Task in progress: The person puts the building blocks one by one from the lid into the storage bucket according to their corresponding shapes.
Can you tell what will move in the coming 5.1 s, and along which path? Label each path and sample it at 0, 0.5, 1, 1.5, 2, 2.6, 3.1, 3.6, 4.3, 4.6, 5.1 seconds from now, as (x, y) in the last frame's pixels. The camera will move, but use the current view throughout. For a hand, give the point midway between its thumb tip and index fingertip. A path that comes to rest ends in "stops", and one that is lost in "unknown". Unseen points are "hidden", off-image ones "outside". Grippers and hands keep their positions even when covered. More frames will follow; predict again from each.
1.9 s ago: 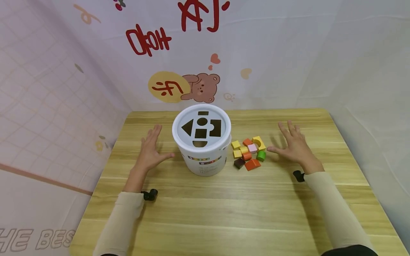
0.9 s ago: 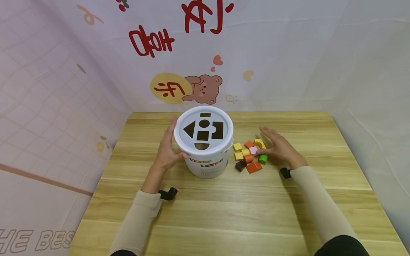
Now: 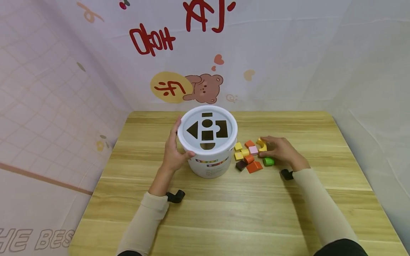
yellow arch block: (263, 145) (264, 136) (260, 123) (253, 112) (239, 109) (223, 122) (224, 125) hidden hidden hidden hidden
right hand: (261, 147) (263, 139) (258, 126) (251, 115) (237, 113) (220, 125) (221, 127) (234, 120) (271, 146) (266, 157) (267, 165)

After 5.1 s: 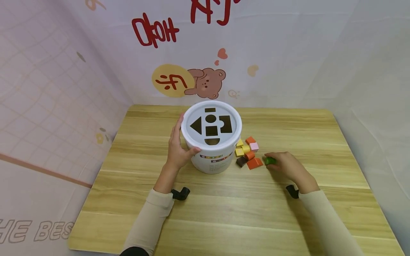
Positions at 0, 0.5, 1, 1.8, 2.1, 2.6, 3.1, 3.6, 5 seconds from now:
green cylinder block: (270, 161) (269, 156) (266, 145) (256, 115) (249, 108) (226, 104) (212, 111) hidden hidden
right hand: (268, 162) (269, 158) (265, 145) (256, 117) (248, 108) (225, 105) (211, 113) (209, 117) (258, 139)

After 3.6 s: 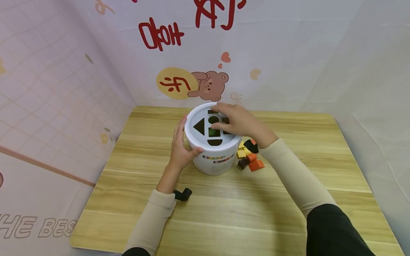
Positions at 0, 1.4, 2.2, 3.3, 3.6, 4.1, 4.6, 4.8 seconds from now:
pink cube block: (256, 149) (256, 149) (255, 149) (259, 128) (258, 118) (248, 106) (218, 115) (214, 121)
right hand: (212, 118) (260, 141) (257, 150) (260, 130) (260, 120) (248, 108) (219, 118) (214, 124)

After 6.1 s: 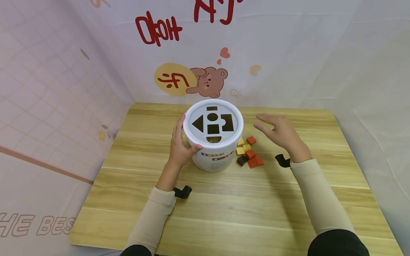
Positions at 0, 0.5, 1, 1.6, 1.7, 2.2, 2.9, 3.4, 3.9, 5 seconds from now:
small orange rectangular block: (251, 140) (251, 140) (250, 141) (252, 141) (253, 142) (254, 141) (255, 124) (250, 103) (234, 91) hidden
right hand: (257, 122) (254, 133) (251, 139) (252, 140) (253, 140) (255, 139) (256, 122) (252, 101) (235, 90) (214, 106)

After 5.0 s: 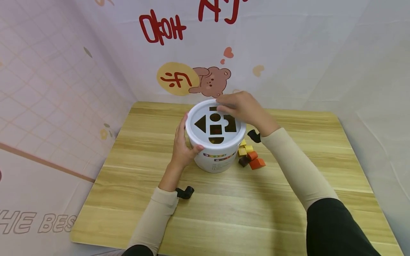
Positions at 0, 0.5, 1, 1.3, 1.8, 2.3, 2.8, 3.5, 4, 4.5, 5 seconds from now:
orange cylinder block: (252, 155) (252, 155) (252, 155) (252, 155) (250, 154) (253, 149) (254, 129) (251, 101) (226, 104) hidden hidden
right hand: (217, 106) (252, 115) (258, 146) (253, 155) (250, 156) (253, 150) (254, 130) (249, 102) (226, 107) (217, 114) (239, 106)

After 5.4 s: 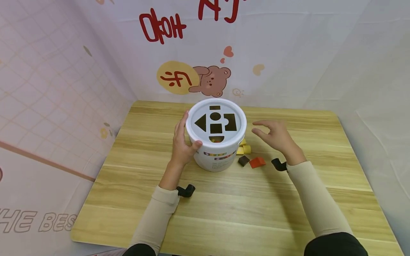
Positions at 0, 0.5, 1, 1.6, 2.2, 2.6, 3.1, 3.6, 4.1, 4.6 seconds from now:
yellow half-round block: (247, 149) (246, 149) (247, 148) (248, 149) (249, 146) (254, 134) (258, 116) (240, 110) (216, 130) (217, 135)
right hand: (254, 127) (248, 148) (246, 150) (247, 151) (248, 148) (253, 136) (256, 118) (239, 114) (215, 135) (216, 138)

